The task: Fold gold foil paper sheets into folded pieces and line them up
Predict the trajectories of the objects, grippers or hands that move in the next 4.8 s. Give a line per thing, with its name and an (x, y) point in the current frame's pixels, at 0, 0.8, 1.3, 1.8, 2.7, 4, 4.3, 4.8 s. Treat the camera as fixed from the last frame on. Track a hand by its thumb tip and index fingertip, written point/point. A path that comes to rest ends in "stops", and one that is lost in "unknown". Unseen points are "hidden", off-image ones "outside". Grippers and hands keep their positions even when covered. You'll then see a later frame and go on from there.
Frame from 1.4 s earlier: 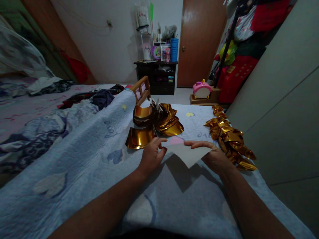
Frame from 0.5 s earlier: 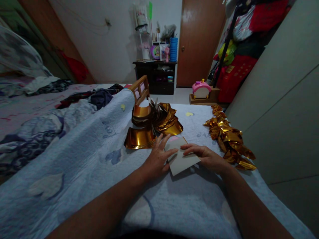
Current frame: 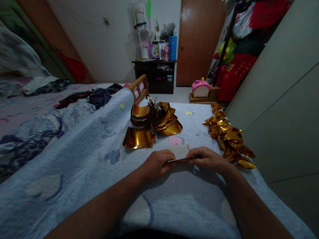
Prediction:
left hand: (175, 164)/(178, 166) (172, 152)/(172, 153) (172, 153)/(173, 153) (172, 153)/(173, 153) (173, 153)/(174, 144) (175, 149)/(171, 150) stops
right hand: (189, 163)/(187, 165) (186, 153)/(189, 156) (187, 152)/(186, 151) (185, 152)/(184, 147) (185, 153)/(185, 142) (187, 147)/(188, 151) stops

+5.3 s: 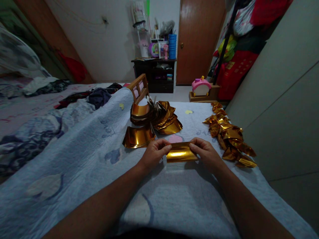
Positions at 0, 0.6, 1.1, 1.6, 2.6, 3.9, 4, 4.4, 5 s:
gold foil paper sheet with white back: (181, 152) (181, 152) (181, 152) (180, 153) (178, 157) stops
left hand: (174, 147)/(171, 149) (174, 147)/(172, 149) (173, 147)/(171, 149) (172, 147)/(171, 149) (170, 152)/(173, 156) (177, 169)/(173, 158) (177, 170)/(174, 158) (175, 170)/(174, 158) (173, 175)/(174, 159)
right hand: (188, 145)/(191, 149) (188, 145)/(191, 150) (188, 145)/(190, 150) (188, 146)/(189, 151) (186, 151)/(185, 149) (175, 161)/(181, 154) (178, 162)/(184, 154) (190, 163)/(192, 150) (191, 160)/(189, 154)

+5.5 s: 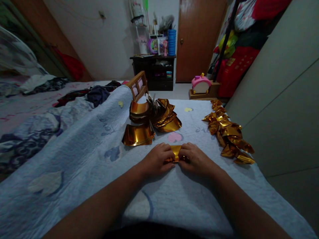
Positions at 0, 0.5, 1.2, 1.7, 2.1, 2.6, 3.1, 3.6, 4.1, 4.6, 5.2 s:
left hand: (174, 165)/(175, 161) (175, 161)/(173, 163) (173, 162)/(171, 163) (171, 158)/(170, 159) (171, 157)/(168, 159) (170, 156)/(167, 158) (170, 156)/(168, 157) (171, 156)/(168, 156) (176, 162)/(175, 161) (178, 168)/(182, 161) (180, 169)/(182, 162)
right hand: (180, 161)/(177, 160) (178, 160)/(176, 161) (186, 163)/(183, 162) (186, 158)/(185, 163) (186, 156)/(185, 160) (186, 156)/(187, 159) (186, 155)/(187, 158) (187, 155)/(188, 157) (187, 155)/(189, 159) (188, 154)/(189, 158) (189, 147)/(188, 146)

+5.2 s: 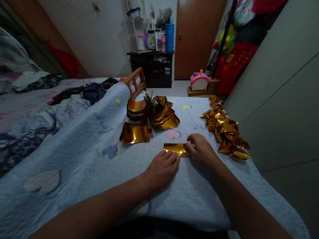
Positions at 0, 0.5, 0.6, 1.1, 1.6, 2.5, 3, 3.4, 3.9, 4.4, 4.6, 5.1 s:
left hand: (178, 165)/(180, 158) (175, 165)/(178, 160) (174, 165)/(178, 161) (173, 165)/(175, 160) (169, 167)/(175, 161) (168, 166)/(173, 159) (167, 166)/(173, 159) (167, 166)/(173, 160) (168, 164)/(170, 162) (172, 157)/(172, 156) (171, 156)/(172, 154) (169, 155)/(171, 134)
right hand: (187, 144)/(186, 143) (179, 151)/(178, 153) (178, 151)/(178, 152) (178, 151)/(178, 152) (175, 151)/(178, 151) (172, 152)/(175, 140) (181, 153)/(181, 135) (190, 153)/(186, 134) (183, 155)/(182, 152) (182, 154)/(182, 155) (183, 155)/(182, 155) (183, 154)/(181, 148)

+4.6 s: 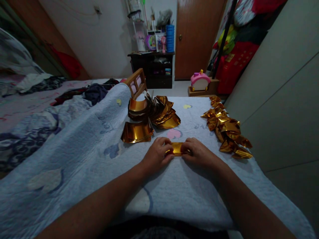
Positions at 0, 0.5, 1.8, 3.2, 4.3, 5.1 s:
left hand: (172, 155)/(173, 153) (170, 155)/(172, 133) (167, 142)/(163, 139) (176, 149)/(175, 149) (168, 151)/(170, 138) (170, 155)/(178, 155)
right hand: (184, 154)/(183, 154) (185, 153)/(182, 148) (186, 142)/(184, 141) (183, 142)/(183, 138) (187, 148)/(188, 152) (185, 166)/(180, 158)

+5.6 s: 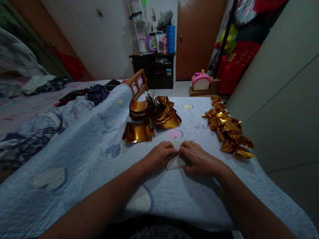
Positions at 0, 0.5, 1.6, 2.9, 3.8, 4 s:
gold foil paper sheet with white back: (177, 155) (177, 154) (178, 150) (177, 150) (175, 142) (176, 142)
left hand: (172, 155)/(179, 154) (176, 160)/(179, 155) (172, 157)/(174, 158) (171, 156)/(172, 136) (174, 149)/(176, 145) (175, 148)/(175, 147)
right hand: (186, 165)/(181, 159) (186, 162)/(181, 159) (184, 152)/(183, 156) (185, 152)/(184, 144) (183, 145)/(184, 145) (184, 143)/(186, 148)

